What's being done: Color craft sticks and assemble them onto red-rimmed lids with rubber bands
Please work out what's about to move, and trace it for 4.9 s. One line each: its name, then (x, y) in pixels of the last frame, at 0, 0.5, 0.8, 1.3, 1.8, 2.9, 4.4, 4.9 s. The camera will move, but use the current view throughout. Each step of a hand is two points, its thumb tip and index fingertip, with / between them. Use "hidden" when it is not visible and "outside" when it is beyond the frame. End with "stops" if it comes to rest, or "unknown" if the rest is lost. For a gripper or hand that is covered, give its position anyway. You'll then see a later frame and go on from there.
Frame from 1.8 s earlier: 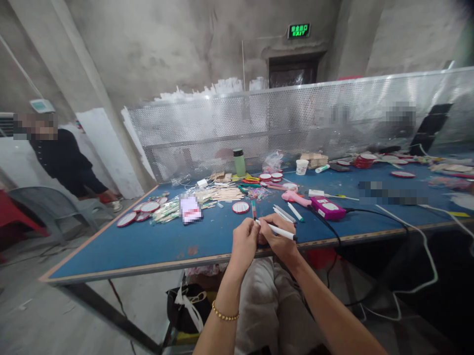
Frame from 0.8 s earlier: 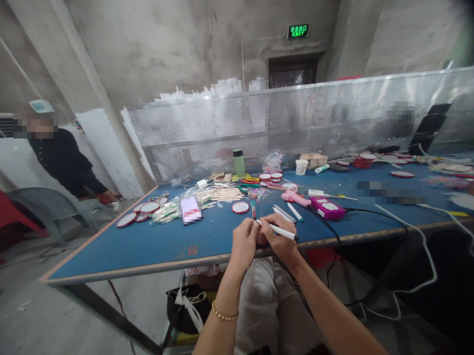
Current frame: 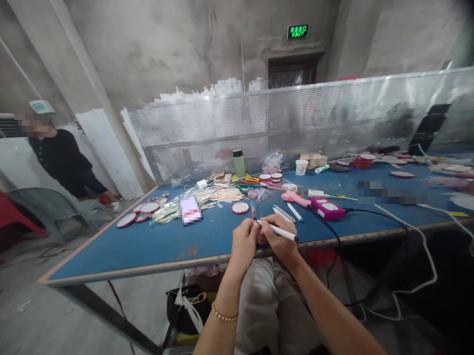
white marker pen: (279, 231) (280, 231) (279, 231) (279, 231) (280, 231) (278, 231) (284, 229) (284, 219)
left hand: (259, 222)/(256, 235) (259, 222)/(256, 235) (258, 222)/(256, 234) (258, 222)/(256, 235) (259, 222)/(256, 235) (258, 223)/(255, 235) (261, 219)/(261, 227) (260, 218)/(258, 222)
right hand: (263, 219)/(261, 226) (265, 219)/(262, 225) (263, 219)/(261, 226) (263, 219)/(261, 226) (264, 219)/(261, 226) (262, 220)/(259, 226) (268, 217)/(264, 221) (266, 211)/(267, 210)

